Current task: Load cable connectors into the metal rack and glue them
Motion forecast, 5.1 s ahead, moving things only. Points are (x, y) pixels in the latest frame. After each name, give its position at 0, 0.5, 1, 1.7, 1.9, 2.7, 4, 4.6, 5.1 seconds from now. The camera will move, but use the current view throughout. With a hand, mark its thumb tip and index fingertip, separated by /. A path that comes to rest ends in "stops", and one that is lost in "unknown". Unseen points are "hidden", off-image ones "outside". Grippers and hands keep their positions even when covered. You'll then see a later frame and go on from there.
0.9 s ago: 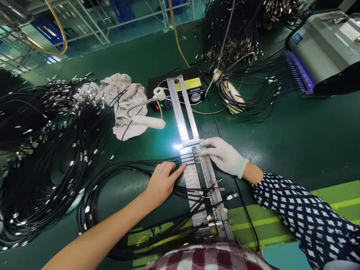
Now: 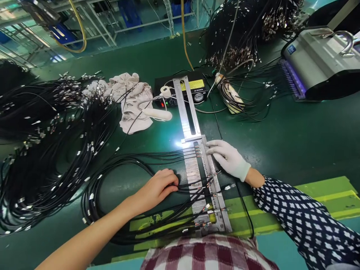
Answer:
black cable with metal connector: (177, 185) (185, 173) (180, 163) (182, 162) (183, 160) (182, 160) (181, 162) (179, 164) hidden
black cable with metal connector: hidden hidden hidden hidden hidden hidden hidden (175, 187) (185, 165)
left hand: (177, 186)/(176, 188) (183, 177)/(189, 172) (178, 166)/(183, 163) (172, 166)/(183, 162) (174, 165)/(183, 160) (174, 166)/(183, 161) (182, 176)/(193, 167) (176, 187)/(178, 188) (184, 168)/(189, 165)
right hand: (215, 152)/(207, 155) (214, 152)/(206, 153) (213, 151)/(206, 151) (212, 151)/(206, 152) (213, 151)/(206, 152) (213, 151)/(206, 152) (211, 150)/(205, 151) (216, 205)/(209, 208) (217, 152)/(214, 154)

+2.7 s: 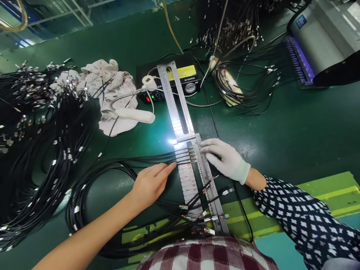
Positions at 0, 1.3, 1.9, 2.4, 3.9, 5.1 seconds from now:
black cable with metal connector: hidden hidden (168, 195) (178, 169) (173, 171) hidden
black cable with metal connector: hidden hidden hidden hidden (175, 212) (185, 170)
left hand: (165, 172)/(175, 165) (175, 181)/(188, 171) (168, 196)/(171, 196) (176, 174)/(182, 169) (175, 211)/(176, 213) (190, 172)/(194, 172)
right hand: (208, 153)/(200, 154) (207, 151)/(200, 153) (213, 219)/(206, 220) (214, 154)/(210, 156) (212, 156)/(209, 159) (211, 156)/(209, 159)

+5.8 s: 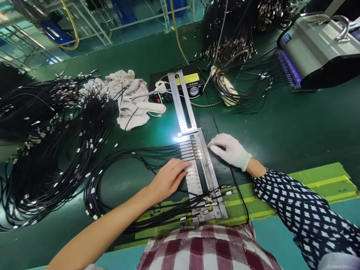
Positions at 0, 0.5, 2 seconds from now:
left hand: (184, 175)/(191, 169) (176, 173)/(184, 167) (176, 175)/(188, 165)

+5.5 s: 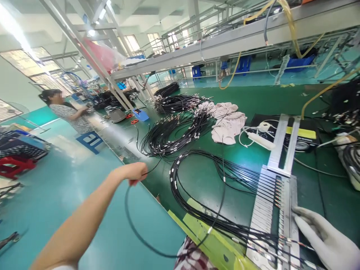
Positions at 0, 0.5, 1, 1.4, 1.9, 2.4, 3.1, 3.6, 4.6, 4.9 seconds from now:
black cable with metal connector: (143, 175) (207, 154) (209, 169) (227, 188) (253, 205) (257, 199) (257, 199) (252, 197) (250, 196) (250, 196)
black cable with metal connector: hidden hidden hidden hidden hidden hidden hidden hidden (218, 200) (235, 202)
left hand: (145, 177)/(145, 176) (211, 153)/(205, 155) (219, 185)/(207, 187) (231, 191)/(225, 193) (252, 206)/(260, 211) (255, 197)/(264, 202) (254, 199)/(267, 204) (248, 214)/(255, 206) (216, 199)/(220, 204) (234, 203)/(238, 202)

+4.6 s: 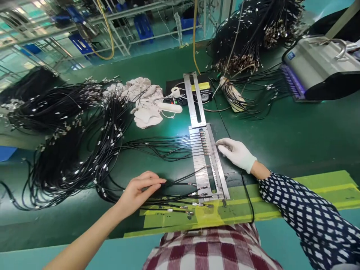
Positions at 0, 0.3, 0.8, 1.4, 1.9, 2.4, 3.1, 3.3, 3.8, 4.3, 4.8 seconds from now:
black cable with metal connector: (162, 182) (178, 170) (191, 158) (192, 157) (192, 156) (189, 157) hidden hidden hidden hidden hidden
black cable with metal connector: hidden (188, 180) (188, 180) (188, 180) (188, 180) (190, 168) (191, 162) (193, 163) (192, 162) (189, 162) hidden
black cable with metal connector: hidden hidden hidden hidden hidden hidden hidden hidden hidden (182, 181) (196, 172)
left hand: (159, 184)/(166, 183) (177, 172)/(181, 169) (188, 161)/(195, 158) (188, 161)/(196, 158) (188, 163)/(196, 158) (191, 174)/(195, 164) (189, 164)/(195, 160) (192, 166)/(198, 162) (188, 170)/(197, 161) (183, 182)/(185, 183) (204, 171)/(203, 172)
right hand: (218, 147)/(215, 145) (219, 148)/(215, 146) (220, 147)/(215, 147) (220, 148)/(212, 148) (221, 157)/(209, 155) (219, 155)/(209, 155) (219, 154)/(210, 154) stops

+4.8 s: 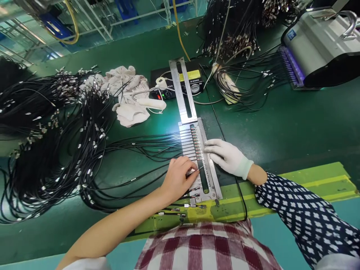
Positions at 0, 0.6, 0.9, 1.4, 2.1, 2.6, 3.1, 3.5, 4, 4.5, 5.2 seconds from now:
black cable with metal connector: (188, 173) (179, 176) (180, 172) (183, 165) (185, 165) (185, 166) (181, 166) (181, 166) (181, 166) hidden hidden
black cable with metal connector: hidden hidden hidden hidden hidden hidden (179, 197) (175, 199) (178, 198) (185, 172) (187, 166)
left hand: (196, 171)/(195, 172) (177, 179)/(177, 180) (177, 177)/(181, 172) (178, 169)/(186, 165) (181, 170)/(189, 165) (178, 172)/(188, 165) (173, 187)/(178, 174) (173, 195)/(175, 179) (176, 199)/(179, 197) (180, 175)/(187, 171) (185, 172)/(192, 169)
right hand: (211, 154)/(204, 152) (202, 168)/(206, 170) (204, 164)/(207, 167) (212, 149)/(210, 147) (211, 150)/(208, 148) (215, 160)/(203, 163) (214, 164)/(203, 164) (213, 163)/(204, 165) (214, 163)/(205, 165) stops

